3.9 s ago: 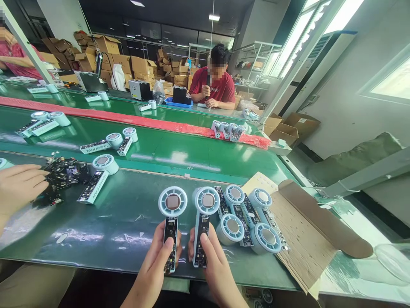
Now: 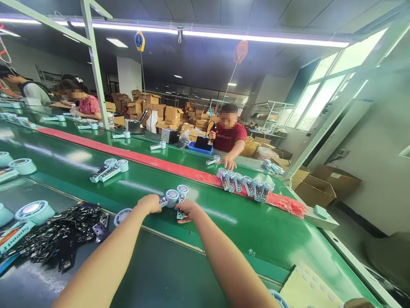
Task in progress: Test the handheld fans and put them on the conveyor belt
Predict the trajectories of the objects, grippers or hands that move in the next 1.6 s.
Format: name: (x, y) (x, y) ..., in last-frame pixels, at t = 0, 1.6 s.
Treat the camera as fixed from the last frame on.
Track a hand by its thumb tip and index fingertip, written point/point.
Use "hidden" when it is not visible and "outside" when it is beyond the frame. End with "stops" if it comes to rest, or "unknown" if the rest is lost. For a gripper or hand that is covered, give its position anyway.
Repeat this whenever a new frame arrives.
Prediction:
left hand: (163, 207)/(159, 207) outside

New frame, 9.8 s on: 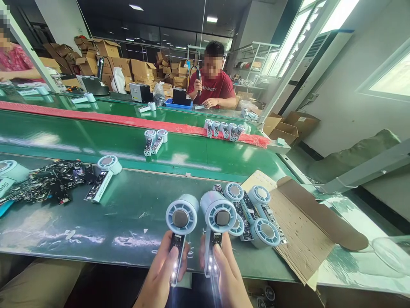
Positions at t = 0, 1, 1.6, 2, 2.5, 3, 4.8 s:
light blue handheld fan: (179, 238) (178, 218) (179, 216) (180, 215) (179, 216) (202, 128) (202, 128)
light blue handheld fan: (216, 234) (200, 212) (196, 209) (196, 209) (196, 208) (202, 129) (202, 129)
left hand: (178, 243)/(185, 241) (181, 222)/(184, 229) (173, 216)/(160, 230) (161, 197)/(157, 206) (157, 201)/(155, 207) (157, 204)/(156, 209) unknown
right hand: (216, 243)/(211, 224) (197, 237)/(200, 212) (207, 235)/(202, 222) (185, 244)/(195, 221) (180, 232)/(186, 216) (196, 246)/(197, 235) (193, 138)/(199, 137)

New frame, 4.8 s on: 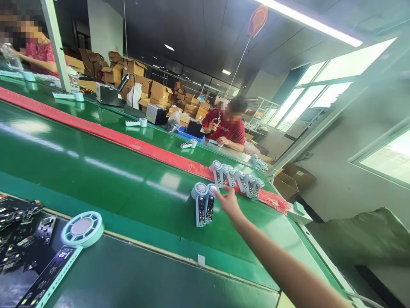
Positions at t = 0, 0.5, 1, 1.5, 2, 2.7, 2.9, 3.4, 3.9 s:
light blue handheld fan: (200, 203) (209, 203) outside outside outside outside outside outside outside
light blue handheld fan: (211, 201) (224, 204) outside hidden hidden outside outside outside outside
light blue handheld fan: (69, 252) (74, 263) (79, 275) outside outside outside outside outside outside
right hand: (215, 190)/(221, 188) (204, 211)/(211, 206) outside outside outside outside outside outside outside

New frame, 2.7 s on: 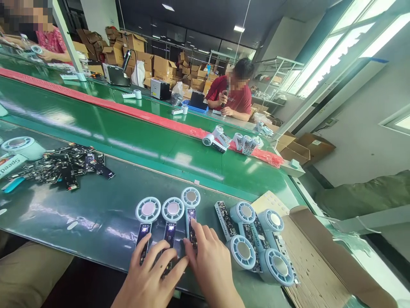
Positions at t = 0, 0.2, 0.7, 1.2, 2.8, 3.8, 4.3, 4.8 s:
light blue handheld fan: (220, 135) (220, 135) (220, 135) (220, 135) (220, 135) (220, 135) (204, 122) (204, 114)
light blue handheld fan: (214, 143) (214, 143) (214, 143) (214, 143) (226, 146) (231, 139) (233, 135) (233, 136)
light blue handheld fan: (170, 229) (168, 230) (169, 225) (170, 214) hidden hidden hidden hidden
light blue handheld fan: (191, 215) (191, 214) (191, 204) (191, 198) hidden hidden hidden hidden
light blue handheld fan: (145, 231) (145, 230) (146, 228) (148, 218) hidden hidden hidden hidden
left hand: (175, 269)/(188, 260) (163, 273)/(176, 263) (157, 262)/(169, 249) (163, 246)/(172, 235) (177, 148)/(184, 145) (227, 141)/(225, 138) (205, 120)/(202, 114) (204, 115)/(204, 112)
right hand: (190, 240)/(190, 223) (192, 236)/(192, 221) (193, 222)/(192, 210) (192, 219)/(191, 206) (231, 153)/(233, 149) unknown

